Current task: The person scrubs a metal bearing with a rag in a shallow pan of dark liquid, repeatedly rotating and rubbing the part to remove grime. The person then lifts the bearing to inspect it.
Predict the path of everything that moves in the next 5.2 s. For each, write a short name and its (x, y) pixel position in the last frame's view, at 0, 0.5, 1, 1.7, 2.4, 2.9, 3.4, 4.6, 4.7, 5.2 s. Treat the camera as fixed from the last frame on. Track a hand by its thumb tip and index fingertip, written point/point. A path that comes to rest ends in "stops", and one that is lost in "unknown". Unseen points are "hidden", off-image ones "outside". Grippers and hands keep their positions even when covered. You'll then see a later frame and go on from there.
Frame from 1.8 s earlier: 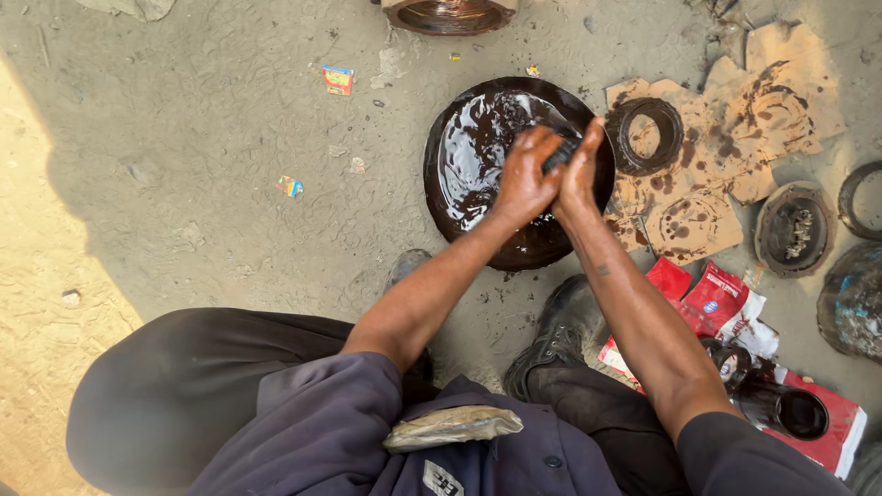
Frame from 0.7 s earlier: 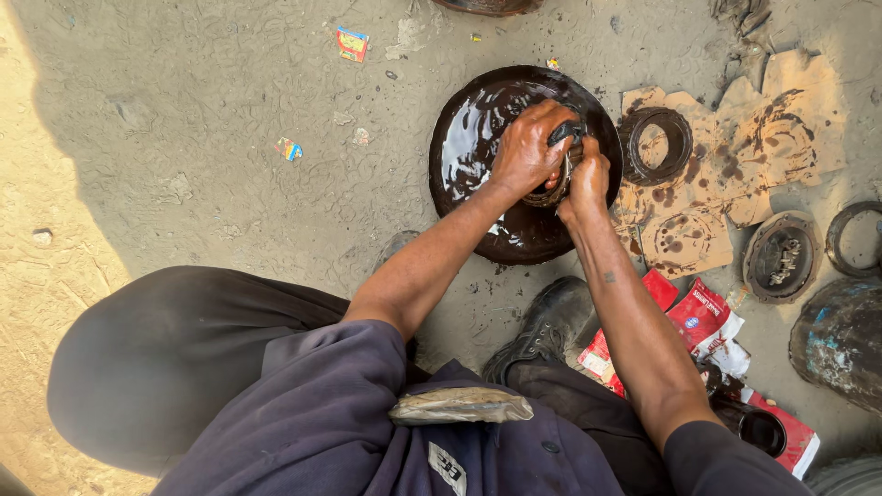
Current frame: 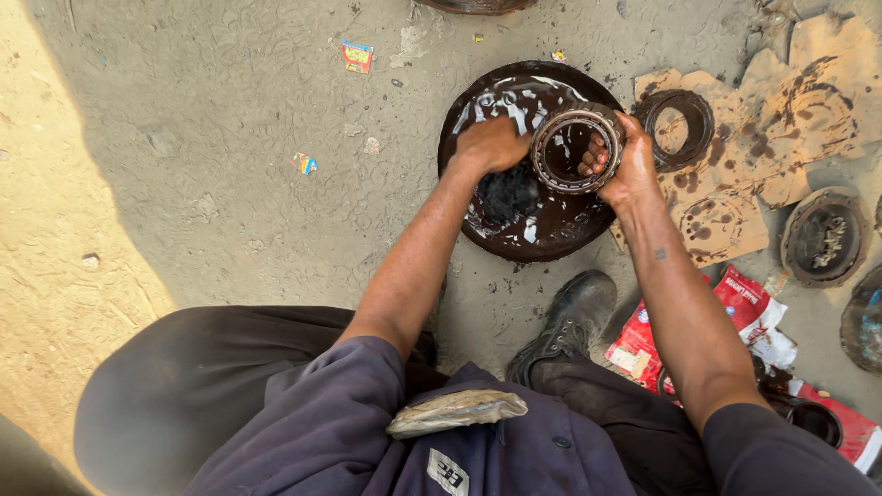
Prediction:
metal roller bearing: (576, 149) (546, 144) (520, 115) (516, 126) (514, 124) (523, 130) (526, 138) (509, 129) (499, 121) (487, 107)
dark soaked rag: (507, 192) (507, 192) (533, 158) (551, 122) (554, 135) (551, 139) (551, 141) (548, 126) (548, 129) (521, 140)
left hand: (528, 125)/(513, 138) (567, 95)/(545, 121) (533, 73)/(536, 98) (518, 96)/(531, 98) (491, 98)/(512, 97) (492, 87)/(517, 108) (518, 83)/(523, 112) (495, 50)/(499, 105) (489, 43)/(493, 93) (479, 31)/(487, 82)
right hand: (623, 109)/(607, 136) (584, 123)/(572, 131) (509, 186)/(531, 147) (542, 119)/(563, 107) (557, 138)/(566, 123) (568, 121)/(555, 136) (569, 124)/(548, 127) (552, 115)/(554, 121) (557, 120)/(552, 129) (497, 172)/(502, 120)

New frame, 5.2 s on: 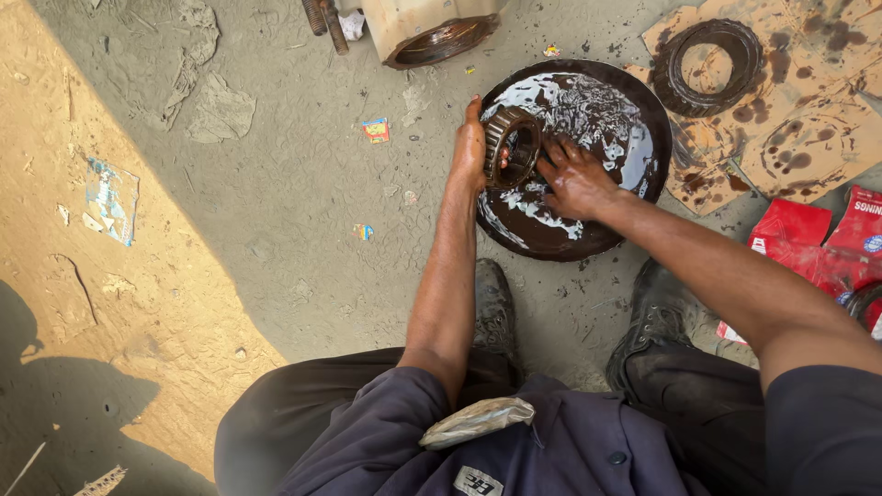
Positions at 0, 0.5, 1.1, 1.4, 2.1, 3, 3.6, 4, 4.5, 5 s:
metal roller bearing: (511, 147) (520, 149) (531, 152) (527, 148) (533, 150) stops
dark soaked rag: (568, 154) (561, 152) (541, 165) (542, 155) (555, 130) (572, 186) (567, 188) (560, 191) (563, 192) (593, 200)
left hand: (476, 95)/(503, 127) (515, 111)/(525, 132) (522, 119)/(510, 124) (519, 117)/(516, 122) (530, 115)/(530, 124) (522, 114)/(535, 130) (531, 115)/(537, 130) stops
right hand: (556, 193)/(541, 146) (565, 150)/(589, 123) (546, 183)/(532, 171) (548, 179)/(536, 166) (547, 132)/(552, 130) (577, 158)/(583, 177) (569, 139)/(574, 131) (565, 126)/(565, 129) (559, 150)/(562, 138) (570, 137)/(571, 130)

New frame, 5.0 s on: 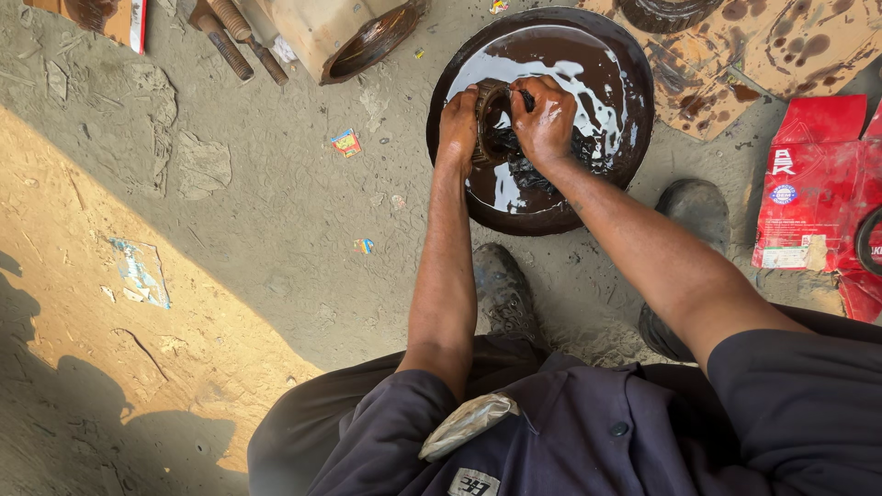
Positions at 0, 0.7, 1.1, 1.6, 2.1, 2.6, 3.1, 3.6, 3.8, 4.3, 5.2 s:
metal roller bearing: (495, 121) (497, 119) (503, 118) (508, 134) (493, 93) (487, 93) (486, 86) (487, 114) (474, 106) (462, 126) (496, 141)
dark soaked rag: (562, 152) (551, 156) (533, 154) (538, 156) (538, 155) (544, 141) (519, 147) (513, 141) (520, 136) (521, 136) (487, 119)
left hand: (470, 86)/(488, 96) (473, 81)/(489, 107) (481, 86)/(496, 110) (500, 86)/(501, 123) (488, 57)/(490, 100) (477, 59)/(489, 87) (469, 65)/(479, 99) (469, 83)/(487, 103) (451, 79)/(472, 100) (447, 93)/(464, 111) (485, 132)/(496, 119)
right hand: (517, 94)/(515, 87) (501, 95)/(499, 93) (532, 98)/(529, 96) (520, 93)/(521, 92) (520, 112)/(513, 109) (513, 130)/(506, 119) (499, 128)/(494, 125) (509, 91)/(511, 89) (522, 107)/(528, 79) (533, 172)/(501, 134) (488, 125)/(499, 99)

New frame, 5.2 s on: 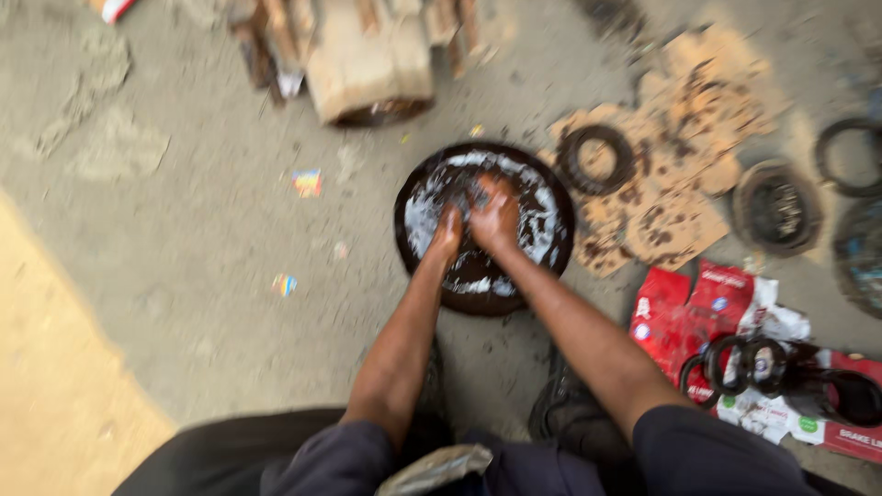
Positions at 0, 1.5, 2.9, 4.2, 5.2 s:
dark soaked rag: (471, 193) (503, 229) (470, 235) (485, 212) (483, 212)
left hand: (459, 202)/(465, 197) (480, 186)/(458, 174) (454, 155)/(457, 183) (459, 154)/(460, 193) (463, 163)/(462, 194)
right hand: (471, 198)/(485, 182) (495, 198)/(491, 198) (467, 240)/(472, 226) (487, 185)/(489, 180) (485, 186)/(490, 182)

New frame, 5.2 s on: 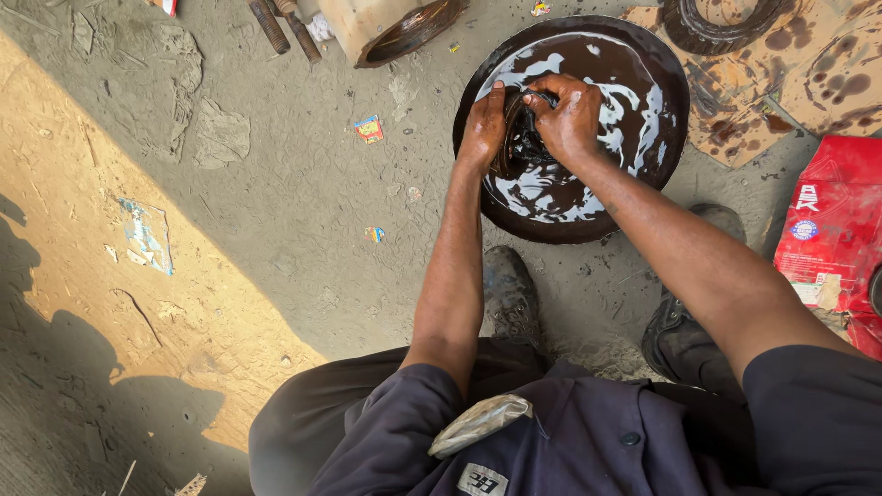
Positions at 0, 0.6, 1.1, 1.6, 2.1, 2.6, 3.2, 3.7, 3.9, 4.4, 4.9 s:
metal roller bearing: (513, 131) (506, 128) (517, 124) (525, 122) (518, 98) (497, 84) (501, 87) (511, 99) (513, 97) (506, 118) (508, 133)
dark soaked rag: (532, 130) (523, 123) (530, 126) (547, 129) (539, 153) (526, 148) (533, 165) (539, 147) (541, 144) (559, 131) (569, 122)
left hand: (496, 78)/(509, 115) (476, 73)/(495, 89) (489, 64)/(517, 85) (528, 99)/(528, 90) (507, 72)/(508, 61) (506, 71)/(485, 48) (521, 78)/(507, 64) (492, 86)/(490, 78) (484, 86)/(495, 85) (460, 87)/(496, 85) (461, 90)/(476, 91)
right hand: (528, 98)/(532, 90) (520, 117)/(515, 112) (526, 110)/(520, 103) (552, 84)/(555, 78) (551, 130)/(547, 129) (530, 145)/(531, 144) (533, 136)/(535, 143) (547, 112)/(539, 112) (549, 109)/(544, 110) (564, 90)/(564, 99) (549, 176)/(537, 121)

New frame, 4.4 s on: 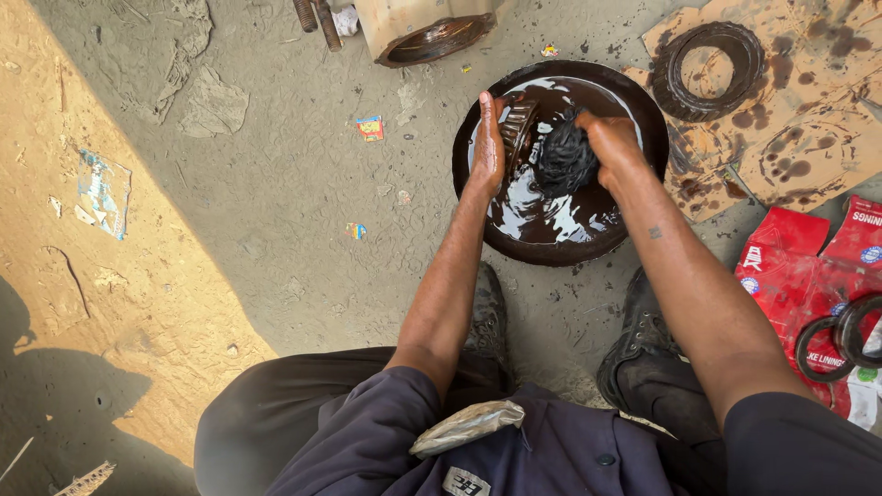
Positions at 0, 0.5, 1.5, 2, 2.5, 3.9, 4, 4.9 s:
metal roller bearing: (518, 134) (518, 148) (541, 155) (518, 155) (524, 158) (555, 155) (563, 145) (547, 139)
dark soaked rag: (565, 156) (576, 149) (561, 112) (568, 162) (550, 142) (587, 150) (603, 151) (562, 148)
left hand: (482, 94)/(512, 101) (483, 98)/(492, 102) (519, 116)/(541, 125) (487, 103)/(536, 128) (495, 103)/(523, 118) (484, 100)/(555, 119) (481, 99)/(548, 114) (534, 100)/(552, 96)
right hand: (577, 118)/(574, 127) (547, 197)/(546, 142) (555, 106)/(571, 99) (558, 191)/(551, 145) (546, 149)/(551, 138) (593, 111)/(578, 118) (603, 113)/(581, 118) (550, 135)/(559, 142)

